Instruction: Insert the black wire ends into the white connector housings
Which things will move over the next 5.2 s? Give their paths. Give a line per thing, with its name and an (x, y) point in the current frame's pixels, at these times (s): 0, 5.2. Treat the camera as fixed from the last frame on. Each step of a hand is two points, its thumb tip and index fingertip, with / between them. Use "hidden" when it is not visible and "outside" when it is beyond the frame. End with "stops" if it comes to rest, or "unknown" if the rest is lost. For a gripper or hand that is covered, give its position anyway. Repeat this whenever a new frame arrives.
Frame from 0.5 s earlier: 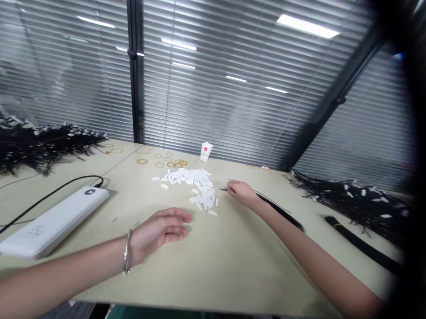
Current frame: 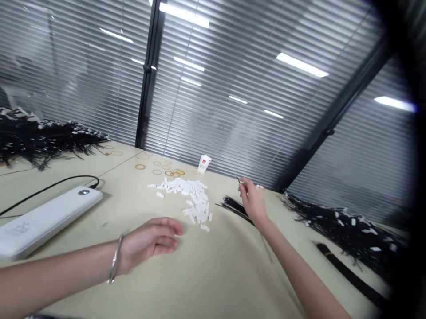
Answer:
single thin black wire: (256, 222) (235, 214)
right hand: (237, 189)/(238, 184) (215, 214)/(211, 213)

